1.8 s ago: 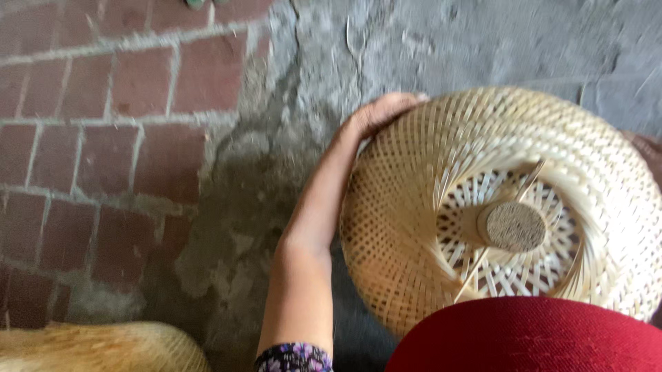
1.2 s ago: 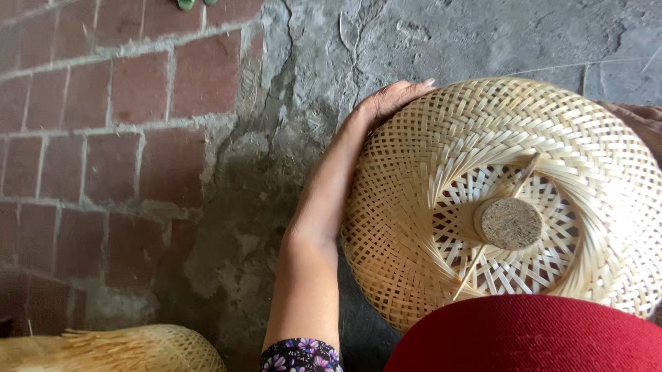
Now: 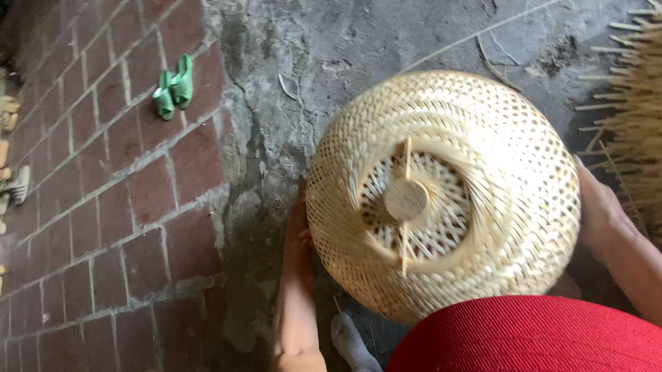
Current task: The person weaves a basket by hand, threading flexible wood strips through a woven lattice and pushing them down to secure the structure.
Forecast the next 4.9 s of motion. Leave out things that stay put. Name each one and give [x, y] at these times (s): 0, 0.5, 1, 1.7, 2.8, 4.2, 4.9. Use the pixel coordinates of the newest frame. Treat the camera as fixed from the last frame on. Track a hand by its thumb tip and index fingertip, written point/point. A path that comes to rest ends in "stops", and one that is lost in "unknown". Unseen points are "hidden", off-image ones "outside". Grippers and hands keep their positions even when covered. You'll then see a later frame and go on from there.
woven bamboo basket: [443, 194] [401, 174] [348, 196] [394, 259] [374, 345] [385, 319] [386, 315]
long thin bamboo strip: [486, 29] [486, 29] [486, 29] [486, 29] [422, 228] [458, 205] [468, 209]
left hand: [298, 192]/[318, 174] [196, 233]/[214, 199] [140, 346]/[164, 294] [260, 310]/[265, 280] [375, 343]/[311, 307] [380, 317]/[348, 286] [364, 303]/[347, 289]
right hand: [570, 155]/[536, 164] [535, 157]/[512, 156] [476, 166]/[458, 165] [481, 202]/[455, 200] unknown

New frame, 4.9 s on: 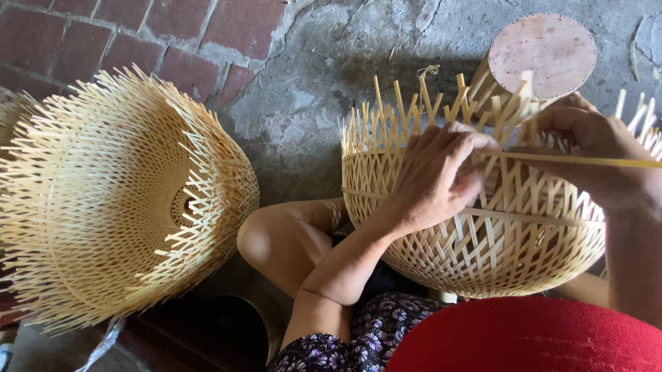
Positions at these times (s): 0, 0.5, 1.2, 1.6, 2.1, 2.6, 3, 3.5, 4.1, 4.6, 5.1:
woven bamboo basket: [484, 198] [482, 198] [480, 198] [480, 202] [489, 203] [491, 201] [491, 203] [483, 203] [497, 206] stops
long thin bamboo strip: [574, 160] [576, 168] [499, 149] [543, 142] [531, 158] [520, 161] [522, 161] [521, 162] [524, 166] [517, 161] [591, 172]
left hand: [481, 174]/[489, 147] [480, 176]/[486, 148] [485, 162]/[487, 146] [497, 149]/[491, 144] [508, 142]/[488, 139] [517, 147]/[495, 86] [493, 161]/[488, 120] [492, 131]/[486, 119] [515, 138]/[514, 111] [528, 140]/[531, 104] [522, 192]/[542, 145]
right hand: [520, 162]/[523, 147] [518, 163]/[539, 133] [505, 157]/[509, 142] [559, 147]/[576, 148] [550, 166]/[553, 166] [547, 167]/[555, 165] [548, 168]/[558, 171] [548, 170]/[555, 175] [549, 171]/[557, 174] [544, 169]/[552, 169] [612, 205]/[613, 201]

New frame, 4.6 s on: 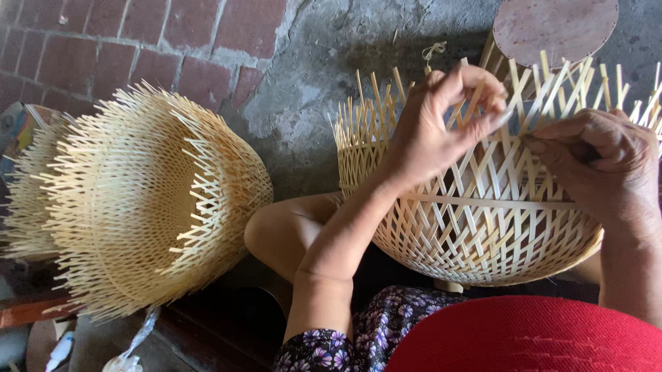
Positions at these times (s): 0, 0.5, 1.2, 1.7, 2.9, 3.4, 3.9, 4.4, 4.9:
woven bamboo basket: [486, 184] [491, 186] [496, 186] [499, 188] [480, 190] [484, 188] [499, 190] [509, 188] [510, 190]
long thin bamboo strip: [519, 137] [590, 142] [601, 137] [606, 141] [595, 167] [562, 135] [547, 152] [534, 149] [530, 151]
left hand: [507, 116]/[501, 79] [507, 170]/[516, 120] [502, 163]/[518, 133] [501, 164]/[520, 132] [518, 165]/[504, 143] [511, 149]/[509, 136] [519, 128]/[502, 137] [492, 119]/[487, 105] [515, 120]/[513, 102]
right hand: [535, 144]/[543, 143] [628, 175]/[628, 171] [558, 161]/[560, 146] [560, 156]/[549, 137] [538, 151]/[538, 149] [577, 145]/[601, 129] [591, 150]/[590, 155] [578, 149]/[583, 153] [580, 150]/[580, 153]

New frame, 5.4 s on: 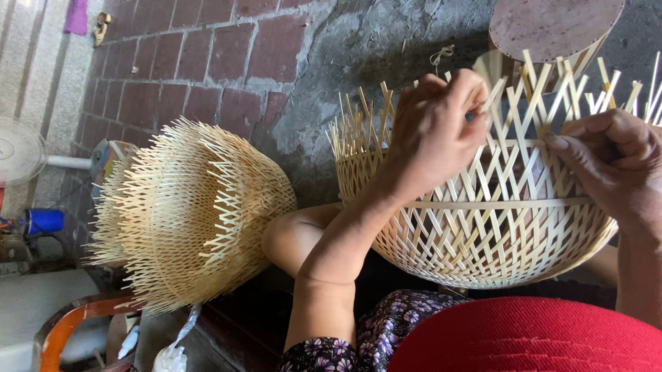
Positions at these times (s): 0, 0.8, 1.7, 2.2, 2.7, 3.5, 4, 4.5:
woven bamboo basket: [486, 184] [484, 186] [495, 181] [471, 189] [483, 194] [478, 188] [483, 195] [493, 190]
long thin bamboo strip: [533, 143] [532, 144] [639, 136] [639, 136] [639, 136] [584, 141] [581, 142] [586, 178]
left hand: [486, 112]/[480, 99] [524, 124]/[523, 93] [458, 191]/[441, 127] [332, 172]/[341, 162] [341, 166]/[354, 161] [467, 183]/[463, 147] [491, 186]/[481, 125] [506, 185]/[492, 162]
right hand: [556, 142]/[562, 146] [555, 142]/[560, 145] [615, 160]/[626, 148] [629, 156]/[585, 158] outside/[636, 144] [555, 179]/[568, 159] [519, 198]/[536, 160] [521, 181]/[519, 146]

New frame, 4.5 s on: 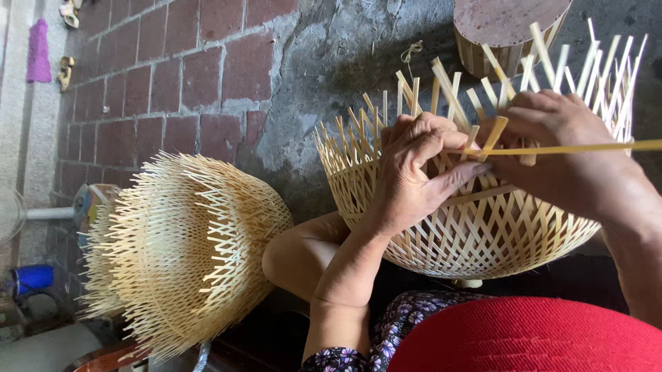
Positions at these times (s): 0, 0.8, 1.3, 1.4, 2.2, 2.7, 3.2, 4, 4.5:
woven bamboo basket: [474, 178] [475, 178] [470, 177] [473, 178] [456, 187] [459, 183] [449, 183] [441, 190] [461, 187]
long thin bamboo strip: [559, 150] [548, 130] [539, 112] [540, 123] [525, 114] [552, 154] [550, 147] [482, 132] [534, 121]
left hand: [485, 171]/[468, 152] [501, 171]/[478, 135] [489, 163]/[472, 128] [489, 168]/[478, 134] [468, 163]/[448, 113] [450, 179]/[436, 153] [451, 178]/[431, 153] [432, 158]/[432, 143] [430, 151]/[421, 149]
right hand: [498, 164]/[491, 130] [531, 168]/[526, 147] [533, 136]/[531, 139] [515, 139]/[517, 142] [484, 150]/[488, 150] [484, 169]/[498, 142] [472, 158]/[482, 133] [486, 150]/[500, 122] [539, 124]/[541, 125]

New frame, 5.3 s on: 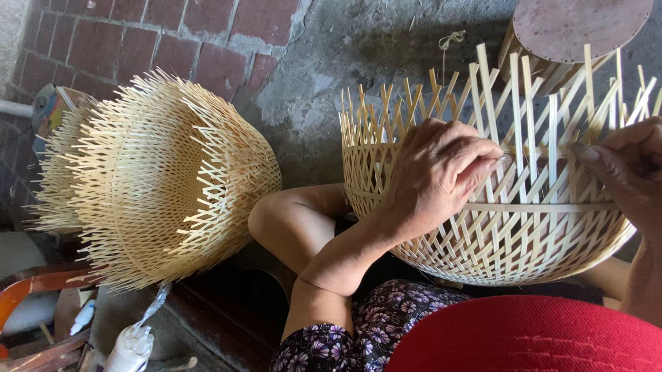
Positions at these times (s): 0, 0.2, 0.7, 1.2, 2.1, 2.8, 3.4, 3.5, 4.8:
long thin bamboo strip: [553, 152] [550, 152] [557, 151] [567, 148] [556, 151] stops
left hand: [501, 165]/[491, 153] [516, 156]/[492, 132] [498, 128]/[482, 116] [480, 121]/[469, 109] [494, 131]/[477, 87] [515, 123]/[504, 114] [512, 144]/[514, 80] [526, 140]/[524, 89] [550, 204]/[550, 118]
right hand: [589, 152]/[606, 156] [585, 154]/[604, 160] [589, 155]/[603, 161] [597, 152]/[588, 161] [583, 156]/[599, 159] [580, 153]/[596, 159] [573, 150]/[586, 161] [573, 151]/[585, 162] [578, 151]/[590, 160]

